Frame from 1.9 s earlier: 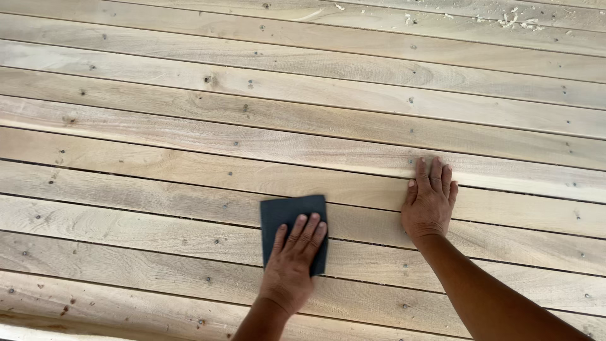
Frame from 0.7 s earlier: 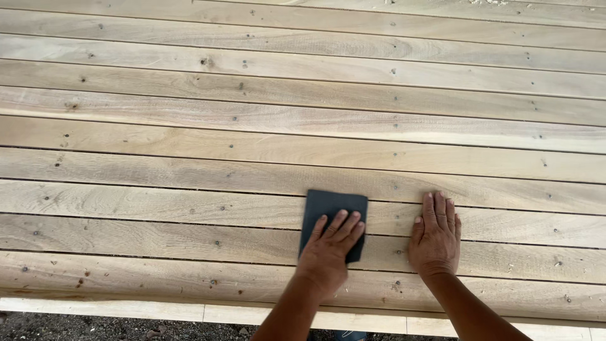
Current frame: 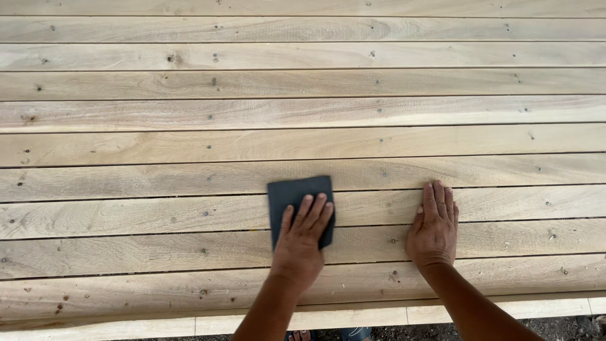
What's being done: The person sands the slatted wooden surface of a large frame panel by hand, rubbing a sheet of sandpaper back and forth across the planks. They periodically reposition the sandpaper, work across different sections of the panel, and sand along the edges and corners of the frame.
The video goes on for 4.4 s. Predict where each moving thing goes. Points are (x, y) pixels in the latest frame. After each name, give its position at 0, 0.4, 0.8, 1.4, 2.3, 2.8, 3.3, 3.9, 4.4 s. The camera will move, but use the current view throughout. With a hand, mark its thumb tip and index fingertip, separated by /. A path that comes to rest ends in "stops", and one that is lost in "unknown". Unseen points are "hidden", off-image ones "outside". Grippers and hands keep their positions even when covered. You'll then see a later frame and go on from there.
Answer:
dark sandpaper sheet: (301, 214) (364, 236) (229, 253) (218, 256) (343, 242) (311, 250) (227, 253) (279, 252) (318, 241)
left hand: (315, 240)/(330, 203) (376, 266)/(390, 226) (244, 289)/(267, 243) (221, 296)/(255, 255) (344, 279)/(374, 245) (319, 286)/(344, 252) (240, 294)/(269, 253) (290, 295)/(316, 254) (315, 282)/(349, 247)

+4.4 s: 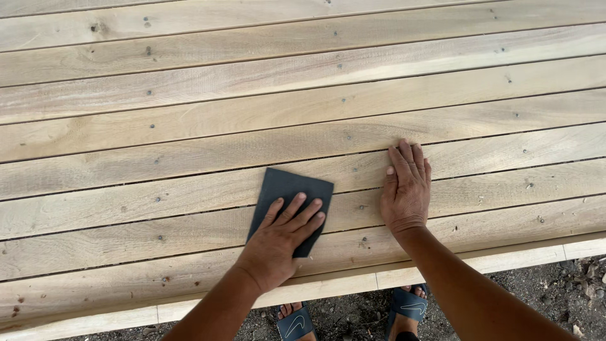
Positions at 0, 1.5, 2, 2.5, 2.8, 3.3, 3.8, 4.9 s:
dark sandpaper sheet: (291, 213) (502, 155) (509, 163) (507, 179) (414, 197) (397, 200) (438, 191) (551, 167)
left hand: (291, 254)/(323, 217) (508, 143)/(486, 147) (340, 171)/(317, 141) (345, 173)/(326, 143) (346, 172)/(330, 143) (348, 173)/(330, 143) (347, 172)/(326, 141) (419, 166)/(395, 137)
right hand: (392, 165)/(392, 146) (545, 150)/(488, 134) (489, 188)/(485, 146) (480, 204)/(473, 165) (410, 235)/(388, 200) (405, 230)/(377, 200) (433, 217)/(412, 187) (530, 199)/(523, 166)

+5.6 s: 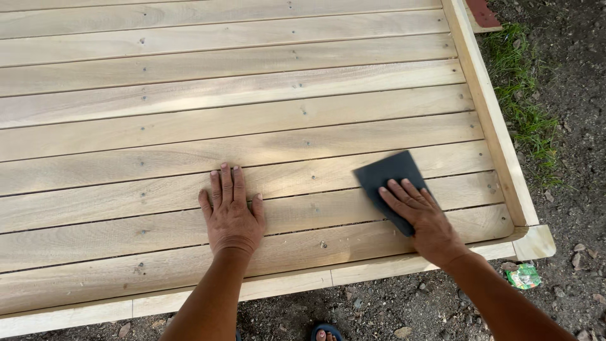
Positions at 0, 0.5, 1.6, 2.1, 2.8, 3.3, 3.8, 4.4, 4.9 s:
dark sandpaper sheet: (398, 191) (468, 177) (468, 189) (418, 189) (467, 182) (469, 187) (434, 201) (413, 207) (309, 232)
left hand: (257, 194)/(234, 167) (256, 192)/(232, 165) (253, 194)/(236, 166) (252, 192)/(237, 165) (253, 193)/(237, 166) (254, 193)/(239, 166) (255, 191)/(240, 164) (217, 202)/(214, 173) (217, 204)/(216, 182)
right hand: (400, 225)/(380, 189) (478, 213)/(453, 178) (448, 212)/(438, 180) (423, 219)/(403, 184) (442, 197)/(444, 173) (449, 201)/(449, 178) (417, 221)/(412, 196) (392, 226)/(393, 202) (308, 258)/(289, 230)

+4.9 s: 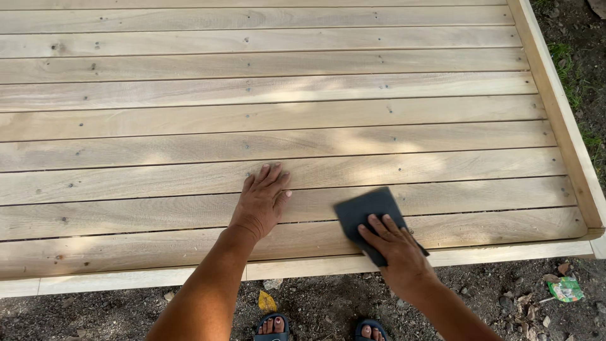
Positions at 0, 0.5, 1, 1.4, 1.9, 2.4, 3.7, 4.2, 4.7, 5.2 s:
dark sandpaper sheet: (377, 225) (318, 199) (259, 236) (356, 226) (374, 226) (348, 229) (441, 222) (421, 228) (431, 233) (489, 227)
left hand: (289, 193)/(287, 174) (292, 228)/(325, 187) (248, 266)/(275, 236) (372, 261)/(395, 239) (395, 263)/(407, 254) (366, 269)/(378, 258) (471, 257)/(474, 247) (447, 259)/(455, 247) (457, 267)/(469, 252) (524, 257)/(528, 242)
right hand: (375, 250)/(357, 222) (323, 229)/(313, 207) (417, 213)/(445, 191) (420, 213)/(434, 196) (444, 219)/(450, 203) (451, 223)/(447, 203) (566, 209)/(551, 190) (555, 202)/(540, 182) (549, 182)/(534, 169) (550, 178)/(526, 168)

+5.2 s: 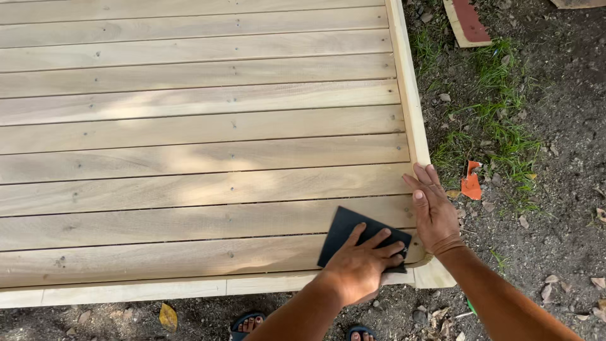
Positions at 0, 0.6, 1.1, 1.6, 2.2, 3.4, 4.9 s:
dark sandpaper sheet: (365, 242) (320, 243) (339, 238) (365, 235) (343, 241) (368, 258) (273, 280)
left hand: (390, 274)/(403, 257) (353, 261)/(358, 240) (371, 264)/(379, 246) (397, 255)/(403, 237) (373, 265)/(383, 243) (400, 281)/(405, 260) (306, 276)/(308, 249)
right hand: (416, 192)/(406, 178) (410, 187)/(396, 174) (406, 185)/(394, 172) stops

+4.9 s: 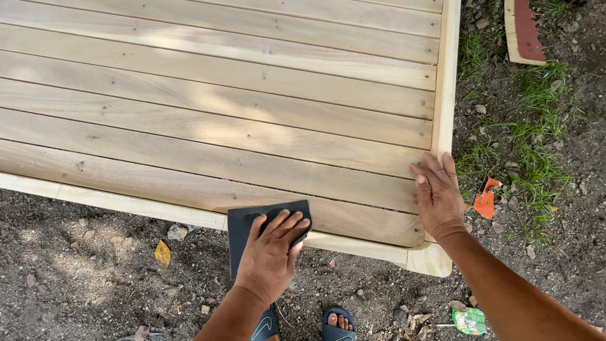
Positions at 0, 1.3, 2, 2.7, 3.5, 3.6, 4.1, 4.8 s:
dark sandpaper sheet: (268, 239) (383, 245) (375, 230) (370, 233) (399, 242) (397, 242) (391, 251) (390, 250)
left hand: (301, 242)/(308, 219) (410, 266)/(414, 240) (395, 262)/(392, 256) (404, 256)/(401, 235) (430, 261)/(424, 222) (428, 266)/(426, 229) (425, 268)/(415, 232) (416, 272)/(417, 240)
right hand: (419, 175)/(413, 166) (414, 174)/(401, 168) (405, 174)/(396, 164) (405, 169)/(392, 160) (426, 167)/(399, 167) (428, 166)/(399, 167) (423, 168)/(400, 170) (417, 170)/(399, 170)

